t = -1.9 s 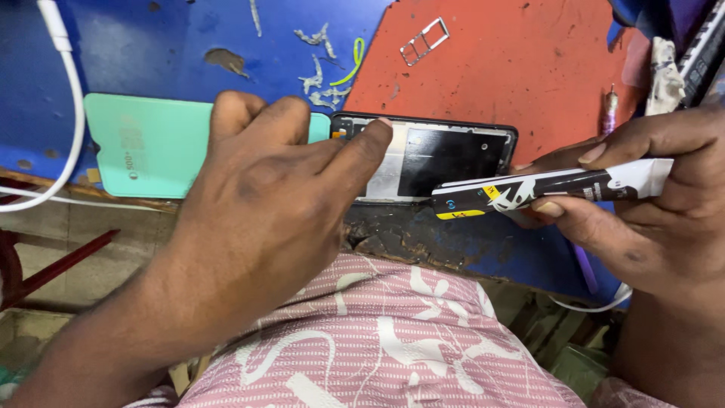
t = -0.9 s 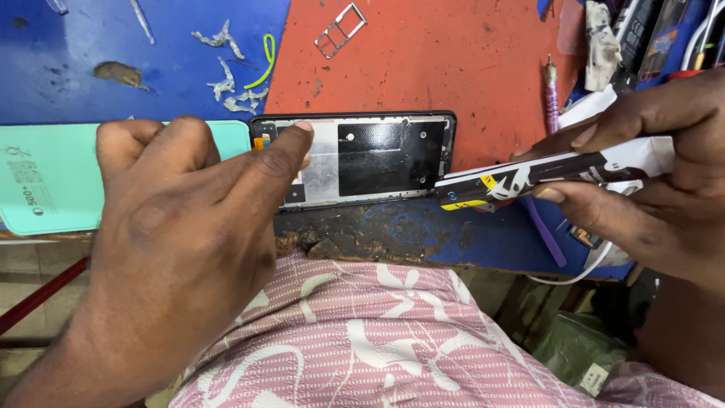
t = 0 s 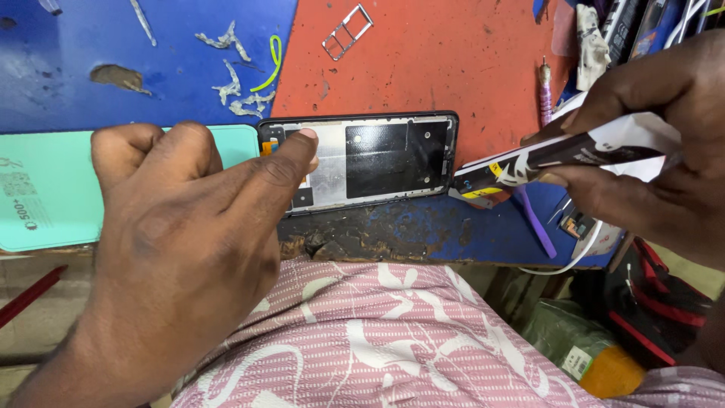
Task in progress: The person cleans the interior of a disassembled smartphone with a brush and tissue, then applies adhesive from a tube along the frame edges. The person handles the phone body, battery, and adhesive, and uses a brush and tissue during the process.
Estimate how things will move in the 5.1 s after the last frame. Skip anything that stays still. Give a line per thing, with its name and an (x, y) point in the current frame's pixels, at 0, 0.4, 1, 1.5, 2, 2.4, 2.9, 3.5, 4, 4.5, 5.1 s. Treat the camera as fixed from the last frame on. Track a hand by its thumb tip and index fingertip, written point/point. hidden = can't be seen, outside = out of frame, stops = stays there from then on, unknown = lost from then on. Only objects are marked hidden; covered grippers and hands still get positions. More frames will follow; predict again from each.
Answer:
black and yellow adhesive tube: (560, 159) (563, 136) (677, 92) (599, 193) (576, 192) (580, 188) (576, 187) (595, 171) (624, 134) (567, 134) (616, 97)
green-backed phone display panel: (91, 187) (91, 187) (91, 187) (155, 189) (178, 196) (178, 196) (178, 196) (178, 196) (178, 196) (132, 208) outside
left hand: (263, 194)/(305, 144) (262, 197)/(305, 142) (262, 196)/(309, 148) (306, 220)/(359, 164) (301, 204)/(353, 162) (296, 206)/(350, 161) (299, 206)/(353, 160) (298, 207)/(351, 162) (222, 235)/(206, 149) (91, 279)/outside (357, 358)/(384, 311)
right hand: (566, 170)/(564, 154) (565, 148)/(572, 124) (624, 101)/(664, 83) (583, 195)/(638, 184) (564, 195)/(644, 178) (565, 189)/(637, 176) (563, 189)/(639, 174) (592, 180)/(657, 158) (637, 170)/(617, 153) (588, 173)/(574, 143) (597, 154)/(600, 122)

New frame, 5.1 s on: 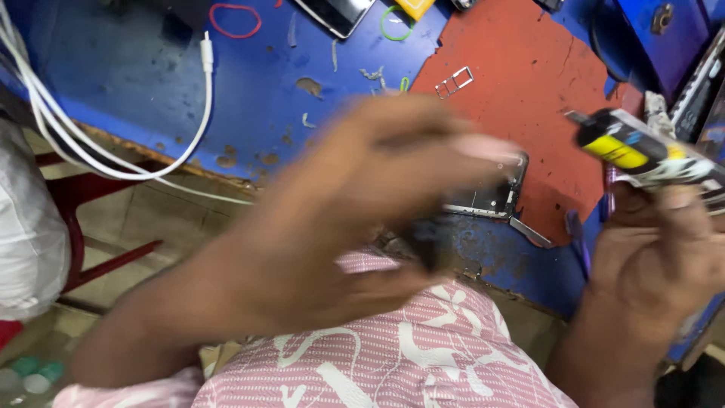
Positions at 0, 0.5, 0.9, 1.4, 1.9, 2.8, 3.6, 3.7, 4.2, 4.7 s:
black and yellow adhesive tube: (668, 161) (567, 103) (427, 149) (432, 134) (443, 114) (476, 71) (444, 143) (442, 143) (443, 147) (558, 82)
open black smartphone body: (481, 187) (454, 169) (445, 155) (451, 173) (453, 170) (455, 170) (450, 163) stops
green-backed phone display panel: (421, 236) (453, 172) (458, 187) (458, 181) (458, 174) (461, 172) (464, 189) (463, 189) (465, 192) (450, 171)
left hand: (419, 272)/(463, 175) (569, 238)/(575, 213) (570, 217)/(577, 195) (576, 210)/(574, 195) (569, 214)/(561, 200) (566, 232)/(579, 206) (565, 218)/(582, 185) (565, 215)/(580, 183) (563, 223)/(585, 193) (563, 229)/(575, 205)
right hand: (648, 207)/(654, 182) (575, 116)/(594, 75) (457, 155)/(466, 103) (456, 145)/(474, 91) (463, 124)/(488, 67) (494, 82)/(534, 21) (466, 146)/(491, 97) (462, 148)/(485, 100) (464, 154)/(485, 105) (568, 100)/(607, 52)

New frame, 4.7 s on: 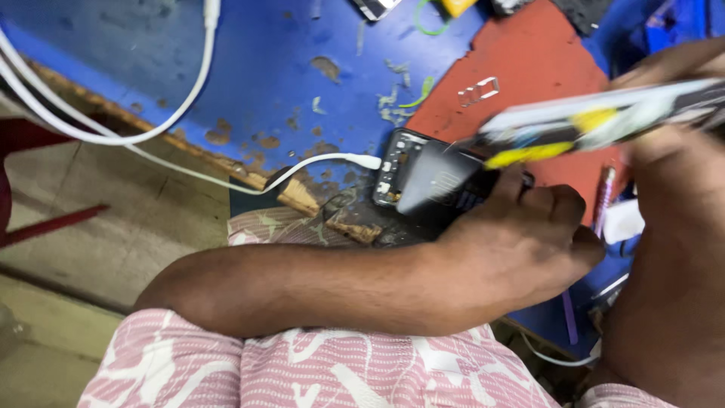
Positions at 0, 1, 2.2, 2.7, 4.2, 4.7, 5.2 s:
black and yellow adhesive tube: (606, 122) (571, 156) (499, 86) stops
open black smartphone body: (447, 181) (443, 190) (443, 190) (443, 190) (370, 236) (410, 204) (458, 179)
green-backed phone display panel: (453, 187) (454, 229) (361, 207) (461, 248) (302, 269) (385, 269) (459, 226)
left hand: (555, 262)/(571, 239) (434, 316)/(458, 216) (335, 288)/(337, 179) (425, 318)/(478, 237) (311, 298)/(345, 202) (361, 271)/(428, 180) (403, 250)/(477, 165)
right hand: (598, 139)/(644, 97) (582, 179)/(615, 182) unknown

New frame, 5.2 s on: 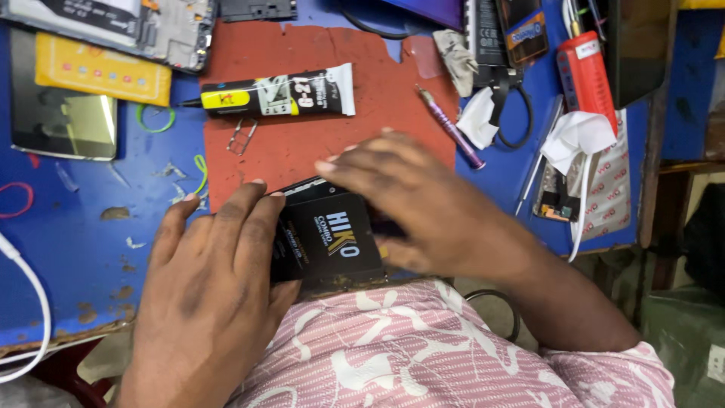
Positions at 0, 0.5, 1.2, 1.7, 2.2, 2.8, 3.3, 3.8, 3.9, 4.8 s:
open black smartphone body: (312, 188) (349, 197) (279, 224) stops
green-backed phone display panel: (312, 240) (297, 223) (204, 276) (158, 319) (147, 315) (164, 306) (175, 322) (170, 304) (170, 301) (172, 312)
tiny thin black strip: hidden hidden (496, 108) (409, 178) (400, 187) (391, 185) (395, 183) (401, 194) (403, 192) (414, 172)
purple toothbrush: (482, 212) (482, 212) (482, 212) hidden hidden hidden (443, 165) hidden hidden hidden
left hand: (288, 288)/(269, 192) (286, 275)/(252, 178) (268, 302)/(181, 204) (264, 321)/(159, 225) (244, 329)/(140, 238) (244, 329)/(137, 248) (154, 296)/(134, 276) (239, 352)/(138, 254) (241, 348)/(132, 243) (139, 291)/(128, 270)
right hand: (367, 236)/(338, 161) (478, 106)/(482, 98) (499, 111)/(507, 116) (422, 178)/(423, 169) (415, 186)/(413, 173) (403, 188)/(406, 179) (407, 187)/(406, 174) (407, 193)/(418, 190) (409, 191)/(418, 184) (433, 173)/(431, 168)

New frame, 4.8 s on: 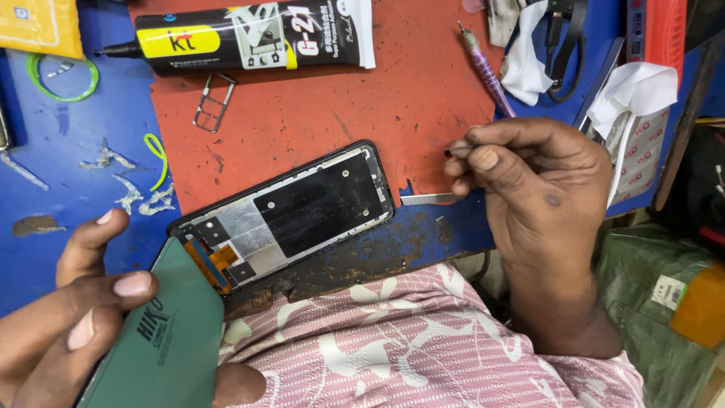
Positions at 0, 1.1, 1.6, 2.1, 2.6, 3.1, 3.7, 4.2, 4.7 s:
tiny thin black strip: (461, 148) (437, 153) (440, 156) (456, 167) (471, 166) (481, 149) (457, 143) (455, 152) (438, 163)
left hand: (114, 320)/(94, 301) (112, 302)/(136, 296) (80, 313)/(127, 294) (105, 316)/(138, 297) (233, 366)/(116, 304) (114, 319)/(125, 301) (127, 305)/(138, 286) (110, 306)/(135, 297) (242, 372)/(118, 302)
right hand: (487, 150)/(483, 143) (457, 157)/(461, 144) (459, 157)/(466, 151) (470, 169)/(490, 165) (487, 164)/(481, 156) (506, 138)/(505, 122) (477, 144)/(481, 137) (474, 154)/(479, 140) (452, 162)/(457, 156)

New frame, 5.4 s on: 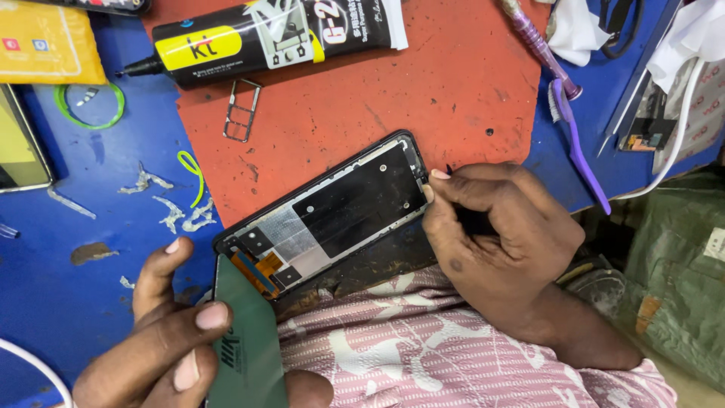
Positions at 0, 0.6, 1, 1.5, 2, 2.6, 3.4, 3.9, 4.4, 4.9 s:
green-backed phone display panel: (247, 346) (243, 345) (241, 344) (242, 343) (241, 343) (241, 343) (243, 341) (260, 340) (260, 344) (331, 371)
tiny thin black strip: (423, 180) (416, 176) (457, 180) (434, 185) (430, 184) hidden hidden hidden hidden hidden
left hand: (192, 344)/(204, 323) (193, 333)/(213, 320) (192, 343)/(213, 320) (185, 345)/(210, 309) (186, 348)/(212, 308) (187, 348)/(213, 313) (198, 333)/(215, 314) (315, 357)/(229, 312) (336, 350)/(228, 309) (365, 357)/(266, 309)
right hand: (435, 186)/(451, 181) (429, 183)/(444, 176) (473, 176)/(478, 161) (452, 190)/(451, 168) (451, 190)/(445, 170) (453, 198)/(441, 177) (489, 176)/(489, 158) (479, 183)/(467, 143) (452, 230)/(460, 181) (529, 198)/(575, 122)

